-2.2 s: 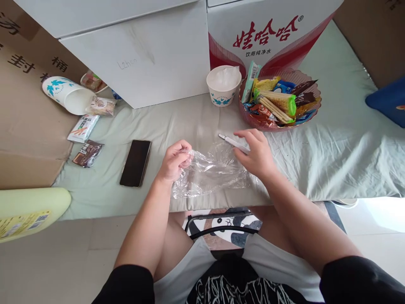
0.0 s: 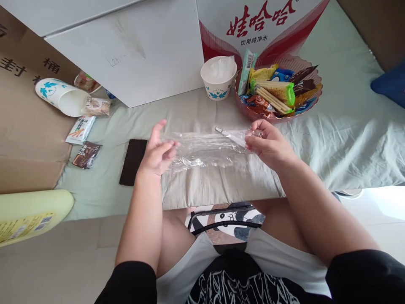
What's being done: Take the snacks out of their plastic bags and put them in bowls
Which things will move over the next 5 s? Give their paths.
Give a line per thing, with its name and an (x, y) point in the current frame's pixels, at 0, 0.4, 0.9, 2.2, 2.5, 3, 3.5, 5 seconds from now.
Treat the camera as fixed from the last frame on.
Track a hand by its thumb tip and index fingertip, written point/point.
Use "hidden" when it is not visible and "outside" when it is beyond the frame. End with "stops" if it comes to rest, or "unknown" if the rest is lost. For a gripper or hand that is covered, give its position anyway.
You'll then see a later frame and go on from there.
clear plastic wrap: (209, 149) (211, 165) (218, 147) (212, 146) (213, 148) (220, 143) (230, 136) hidden
paper cup stuffed with plastic: (218, 77) (218, 77) (218, 77) (218, 77) (218, 77) (218, 77) (218, 77) (230, 61)
left hand: (175, 142)/(166, 121) (180, 148)/(181, 128) (178, 132)/(198, 126) (206, 148)/(202, 143) (200, 144)/(196, 138) (210, 145)/(196, 132) (238, 146)/(223, 130) (226, 77)/(221, 88)
right hand: (243, 140)/(255, 132) (257, 116)/(243, 129) (216, 154)/(225, 152) (221, 149)/(225, 138) (226, 143)/(228, 139) (232, 145)/(238, 132) (229, 148)/(234, 149) (262, 124)/(253, 111)

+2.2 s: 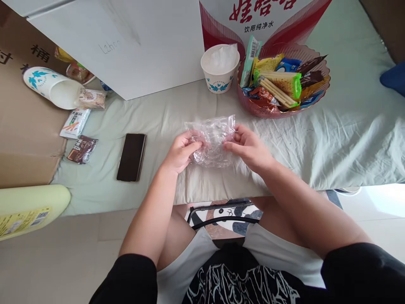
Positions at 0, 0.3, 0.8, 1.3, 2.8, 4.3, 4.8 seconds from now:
clear plastic wrap: (212, 141) (212, 143) (221, 138) (231, 130) hidden hidden hidden
paper cup stuffed with plastic: (220, 68) (220, 68) (220, 68) (220, 68) (232, 49) outside outside
pink glass bowl of snacks: (283, 82) (283, 82) (283, 82) (283, 82) (280, 81) (353, 92) (341, 75)
left hand: (206, 143)/(202, 138) (200, 139)/(195, 133) (210, 140)/(195, 127) (239, 141)/(224, 124) (227, 68)/(222, 80) (338, 22)/(345, 14) (280, 86)/(276, 77)
right hand: (221, 144)/(225, 133) (226, 138)/(228, 134) (233, 140)/(240, 126) (230, 143)/(235, 144) (265, 119)/(255, 105) (351, 121)/(347, 126) (353, 100)/(347, 101)

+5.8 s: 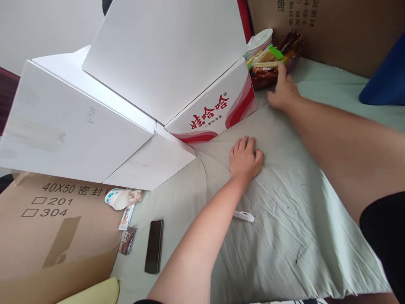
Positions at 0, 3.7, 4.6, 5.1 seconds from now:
white square bowl: hidden (121, 206) (125, 225) (150, 208)
bunch of yellow snack sticks: hidden hidden (117, 191) (145, 205)
clear plastic wrap: hidden hidden (116, 191) (144, 204)
pink snack in plastic wrap: hidden hidden (155, 194) (168, 194)
dark brown and red snack in plastic wrap: hidden hidden (129, 217) (140, 215)
left hand: (256, 150)/(254, 139) (213, 281)/(225, 275) (201, 287)/(216, 283) (213, 290)/(227, 285)
right hand: (269, 81)/(279, 92) (127, 213)/(126, 207) (129, 244)/(128, 248) (133, 220)/(133, 216)

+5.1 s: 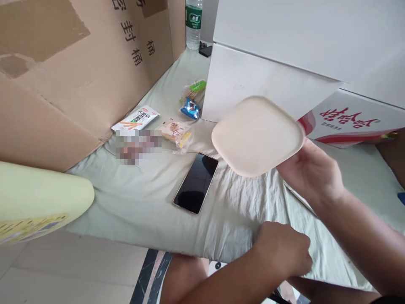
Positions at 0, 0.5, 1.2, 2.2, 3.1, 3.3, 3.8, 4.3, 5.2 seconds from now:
white square bowl: (258, 136) (301, 154) (351, 174) stops
bunch of yellow snack sticks: (223, 125) (238, 169) (250, 165) (310, 200) (311, 205) (307, 197) (282, 180) (316, 203) (309, 200)
clear plastic wrap: (224, 124) (238, 167) (250, 162) (306, 196) (311, 203) (310, 198) (274, 172) (313, 200) (307, 196)
white utility knife: hidden (306, 199) (306, 199) (306, 199) (306, 199) (306, 199) (313, 214) (340, 213) (334, 209)
pink snack in plastic wrap: (234, 137) (255, 151) stops
dark brown and red snack in plastic wrap: (208, 130) (233, 144) stops
left hand: (306, 256)/(300, 255) (302, 224)/(295, 229) (259, 174)/(248, 159) (321, 219)/(304, 178) (335, 241)/(320, 200) (320, 224)/(308, 186) (294, 176)/(273, 161) (334, 223)/(313, 188) (322, 216)/(309, 192)

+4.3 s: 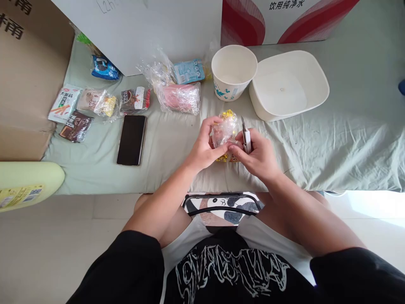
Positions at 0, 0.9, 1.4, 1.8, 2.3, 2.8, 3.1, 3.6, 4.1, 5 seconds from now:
bunch of yellow snack sticks: (225, 134) (224, 134) (214, 126) (210, 121) (216, 134) (222, 146) (222, 145) (225, 144) (224, 147) (222, 149)
clear plastic wrap: (224, 133) (225, 130) (217, 124) (212, 120) (215, 131) (215, 144) (220, 144) (201, 144) (198, 145) (210, 159)
white utility knife: (246, 138) (244, 135) (240, 127) (232, 136) (251, 133) (263, 136) stops
left hand: (233, 148)/(223, 120) (230, 145)/(228, 125) (220, 138)/(217, 134) (219, 138)/(213, 136) (222, 139)/(194, 112) (196, 129)/(188, 117) (175, 131)/(173, 118) (177, 127)/(179, 121) (179, 126)/(181, 122) (201, 137)/(197, 129)
right hand: (229, 147)/(237, 144) (234, 141)/(230, 145) (235, 134)/(227, 131) (234, 142)/(226, 141) (254, 136)/(247, 129) (243, 144)/(236, 135) (285, 129)/(286, 128) (249, 145)/(246, 143) (249, 160)/(242, 161) (232, 162)/(224, 160)

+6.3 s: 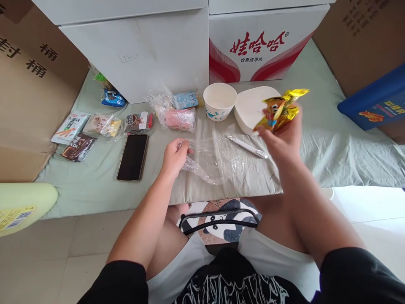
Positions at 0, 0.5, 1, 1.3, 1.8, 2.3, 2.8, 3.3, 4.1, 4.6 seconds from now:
bunch of yellow snack sticks: (280, 111) (261, 117) stops
clear plastic wrap: (210, 160) (211, 158) (217, 162) (216, 160) (223, 152) (224, 153) (219, 154) (220, 151) (225, 155) (248, 180)
left hand: (189, 141)/(188, 147) (192, 140)/(191, 148) (199, 141)/(195, 148) (197, 138)/(193, 146) (198, 151)/(191, 139) (196, 144)/(189, 144) (198, 140)/(192, 141) (197, 142)/(193, 138) (188, 134)/(183, 134) (210, 142)/(202, 145)
right hand: (253, 134)/(260, 115) (270, 127)/(264, 111) (252, 134)/(251, 125) (236, 152)/(243, 131) (253, 136)/(257, 130) (255, 131)/(259, 135) (254, 134)/(259, 130) (255, 132)/(258, 133) (264, 136)/(266, 139) (265, 123)/(243, 137)

